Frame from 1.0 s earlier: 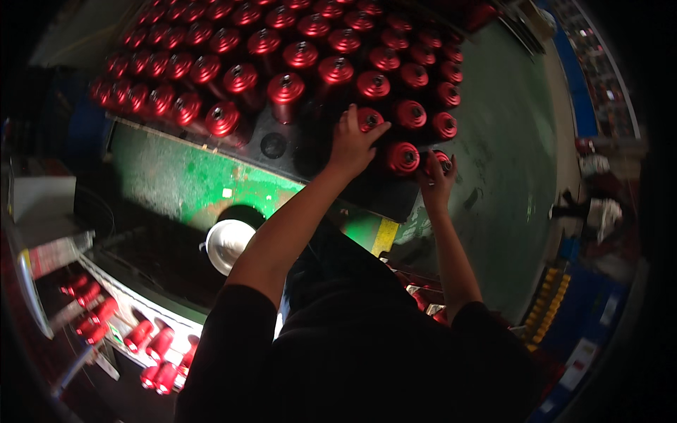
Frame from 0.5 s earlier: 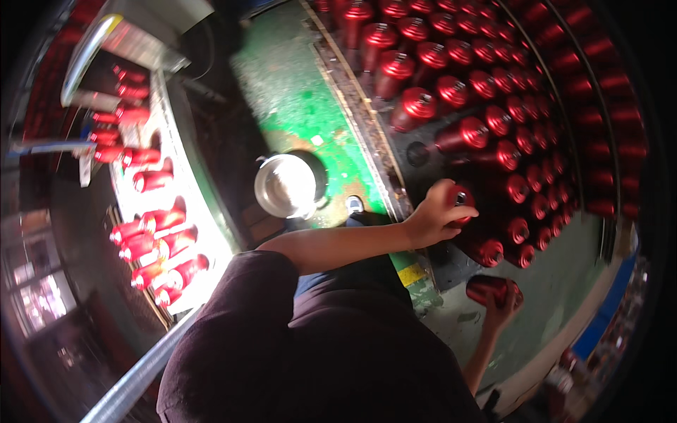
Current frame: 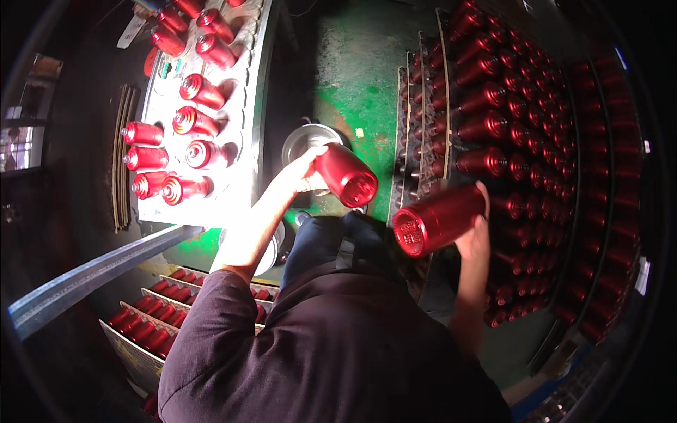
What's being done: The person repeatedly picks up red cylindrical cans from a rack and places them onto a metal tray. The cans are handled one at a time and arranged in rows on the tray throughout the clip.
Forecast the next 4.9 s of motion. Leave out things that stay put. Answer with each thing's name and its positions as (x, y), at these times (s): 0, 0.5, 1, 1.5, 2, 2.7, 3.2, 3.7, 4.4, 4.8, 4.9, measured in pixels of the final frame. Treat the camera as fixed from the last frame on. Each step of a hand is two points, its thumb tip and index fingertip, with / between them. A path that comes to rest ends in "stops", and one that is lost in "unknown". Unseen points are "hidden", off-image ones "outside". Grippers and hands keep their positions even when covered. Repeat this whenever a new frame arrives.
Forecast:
red metal can: (345, 176) (208, 190) (158, 263) (105, 277) (79, 244) (123, 271) (160, 283) (177, 328) stops
red metal can: (439, 219) (278, 154) (237, 177) (245, 187) (185, 259) (116, 367) (170, 271) (172, 308) stops
left hand: (335, 152)/(339, 143) (250, 170)/(263, 154) (215, 202)/(226, 179) (158, 208)/(153, 189) (108, 195)/(90, 201) (164, 190)/(142, 190) (211, 197)/(193, 187) (241, 237)/(224, 225) (270, 280)/(263, 266) (261, 291)/(255, 279) (262, 293)/(258, 283)
right hand: (477, 219)/(475, 185) (357, 119)/(330, 117) (339, 122)/(313, 130) (351, 117)/(332, 120) (321, 149)/(316, 126) (227, 208)/(216, 174) (220, 188)/(202, 174) (252, 216)/(236, 197) (285, 265)/(283, 250) (299, 280)/(288, 267) (299, 283)/(290, 269)

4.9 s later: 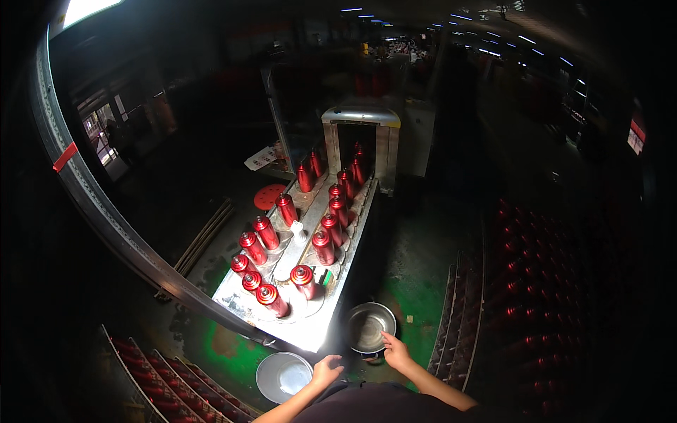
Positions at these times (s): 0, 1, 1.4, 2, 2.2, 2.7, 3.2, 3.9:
left hand: (343, 366)/(340, 356) (362, 380)/(371, 367) (355, 377)/(361, 366) (371, 376)/(376, 365) (371, 374)/(376, 364) (368, 373)/(371, 363) (365, 374)/(368, 365) (345, 396)/(350, 390)
right hand: (386, 349)/(381, 332) (383, 370)/(384, 370) (373, 365)/(375, 365) (386, 364)/(388, 370) (387, 364)/(389, 370) (382, 358)/(382, 354) (375, 363)/(374, 360) (358, 382)/(359, 379)

